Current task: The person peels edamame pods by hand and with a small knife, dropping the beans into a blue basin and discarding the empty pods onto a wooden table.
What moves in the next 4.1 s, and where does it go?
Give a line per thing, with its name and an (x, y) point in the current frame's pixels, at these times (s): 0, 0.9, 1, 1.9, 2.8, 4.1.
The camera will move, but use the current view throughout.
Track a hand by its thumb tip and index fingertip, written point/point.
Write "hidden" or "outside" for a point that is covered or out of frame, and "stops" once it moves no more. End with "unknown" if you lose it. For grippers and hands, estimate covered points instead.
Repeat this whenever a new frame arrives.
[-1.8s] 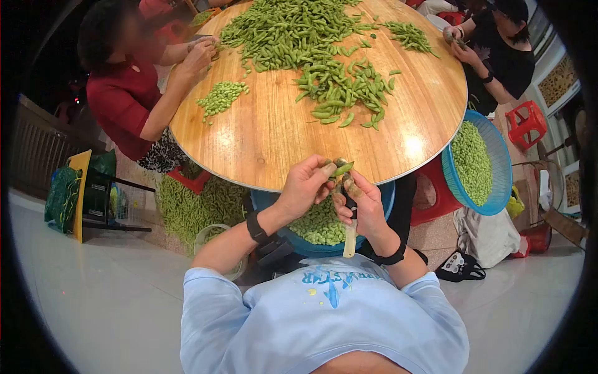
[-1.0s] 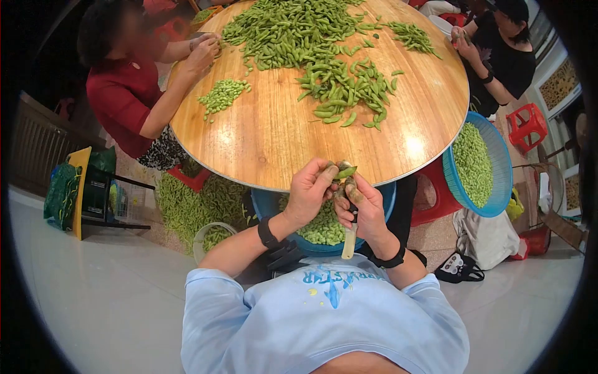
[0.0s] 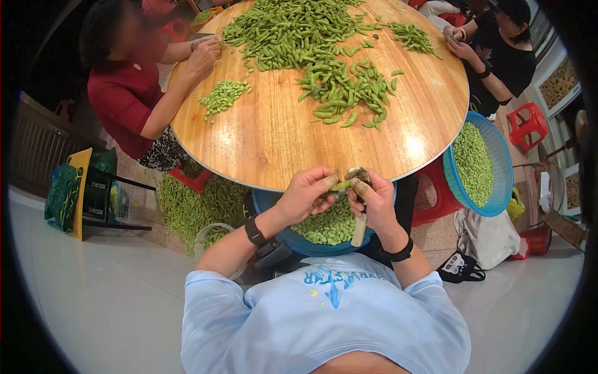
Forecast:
small knife with pale handle: (361, 222) (362, 221) (364, 221) (368, 228) (382, 225) hidden
green edamame pod: (342, 185) (339, 195) (340, 195) (348, 207) (356, 207) hidden
green edamame pod: (332, 120) (332, 120) (332, 120) (332, 120) (332, 120) (311, 130)
blue basin of shelled beans: (324, 223) (324, 223) (324, 223) (324, 223) (324, 223) (327, 209)
left hand: (335, 182)/(340, 183) (341, 199)/(341, 200) (342, 203)/(339, 198) (346, 197)/(345, 206) (346, 218)/(354, 202) (306, 137)/(303, 131)
right hand: (355, 180)/(348, 176) (349, 195)/(350, 194) (350, 194)/(351, 194) (354, 202)/(354, 202) (363, 206)/(364, 206) (323, 240)/(322, 228)

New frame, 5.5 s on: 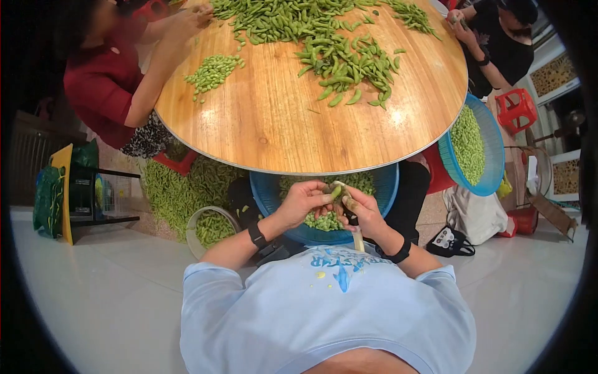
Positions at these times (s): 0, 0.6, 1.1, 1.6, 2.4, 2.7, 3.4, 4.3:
small knife with pale handle: (356, 231) (366, 236) (369, 235) (376, 238) (377, 237) (374, 201) (367, 202) (373, 225)
green edamame pod: (336, 192) (342, 194) (349, 192) (354, 190) (355, 192) (359, 197) (352, 195) hidden
left hand: (329, 196)/(333, 195) (335, 198)/(340, 193) (339, 195)/(344, 187) (345, 195)/(348, 190) (347, 192)/(350, 198) (353, 204)/(352, 204) (344, 201)/(340, 204) (259, 209)/(258, 209)
right hand: (346, 198)/(333, 188) (354, 205)/(338, 190) (358, 202)/(345, 188) (366, 196)/(352, 187) (366, 196)/(353, 190) (360, 199)/(364, 182) (358, 199)/(365, 186) (350, 199)/(348, 189)

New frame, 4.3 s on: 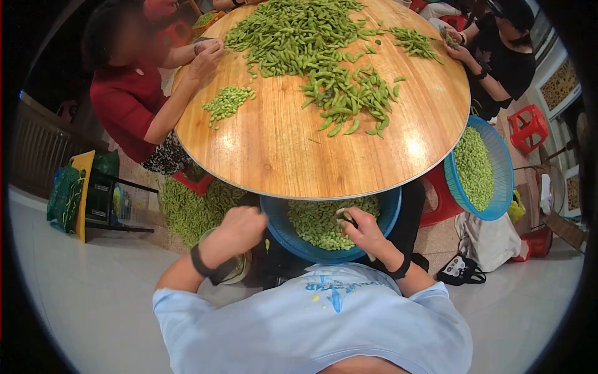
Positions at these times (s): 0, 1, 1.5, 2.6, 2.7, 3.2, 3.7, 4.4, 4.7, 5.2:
small knife with pale handle: (366, 249) (358, 238) (358, 237) (365, 205) (365, 206) (365, 218) (363, 243) (364, 221) (362, 225) (363, 229)
green edamame pod: (325, 124) (346, 184) (347, 187) (344, 200) (344, 201) (345, 215) hidden hidden hidden hidden
green edamame pod: hidden hidden hidden hidden hidden hidden hidden (328, 122) (355, 165) (356, 173)
left hand: (259, 227)/(258, 227) (341, 188)/(344, 182) (340, 188)/(344, 183) (335, 204)/(342, 198) (333, 205)/(340, 199) (336, 218)/(341, 210) (321, 158)/(318, 153) (326, 129)/(323, 125) (344, 169)/(346, 170) (342, 171)/(346, 170)
right hand: (345, 223)/(343, 214) (358, 198)/(346, 178) (357, 198)/(347, 180) (353, 201)/(355, 189) (356, 202)/(357, 191) (357, 217)/(358, 205) (343, 220)/(340, 209) (368, 180)/(358, 165) (364, 180)/(354, 173) (366, 183)/(356, 180)

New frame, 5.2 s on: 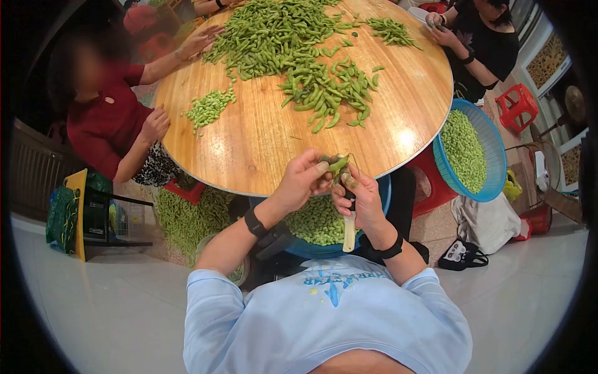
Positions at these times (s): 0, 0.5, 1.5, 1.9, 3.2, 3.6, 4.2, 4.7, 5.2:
small knife with pale handle: (350, 221) (353, 231) (348, 195) (341, 197) (343, 239) (343, 229) (346, 214) (361, 231) (352, 232)
green edamame pod: (338, 165) (337, 172) (334, 186) (328, 194) (320, 195) (321, 201) hidden hidden hidden
green edamame pod: hidden hidden (331, 176) (331, 176) (331, 176) (331, 176) (331, 176) (342, 178) (336, 188)
left hand: (324, 164)/(328, 163) (330, 180)/(333, 173) (323, 199)/(328, 190) (320, 204)/(318, 200) (314, 200)/(317, 199) (311, 199)/(316, 199) (259, 215)/(254, 213) (337, 181)/(336, 174) (330, 191)/(332, 188)
right hand: (349, 174)/(338, 172) (346, 180)/(338, 180) (337, 196)/(339, 180) (333, 197)/(334, 185) (329, 206)/(317, 188) (326, 212)/(318, 192) (334, 216)/(333, 205) (360, 195)/(353, 177) (345, 200)/(334, 181)

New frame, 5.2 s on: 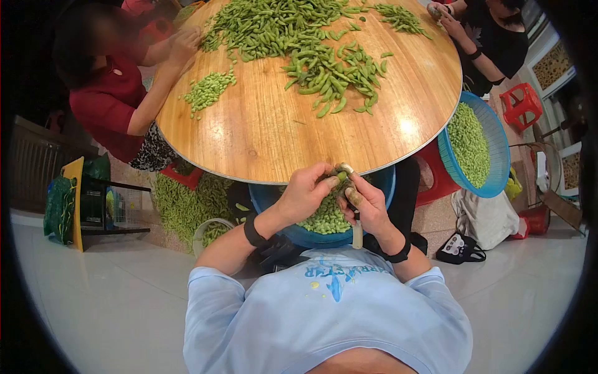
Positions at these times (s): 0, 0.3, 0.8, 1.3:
small knife with pale handle: (357, 224) (358, 222) (356, 195) (360, 220)
left hand: (335, 180)/(337, 177) (333, 180)/(336, 177) (336, 182)/(337, 179) (294, 156)/(295, 151)
right hand: (351, 191)/(340, 169) (348, 191)/(340, 170) (343, 191)/(345, 173) (349, 191)/(344, 182)

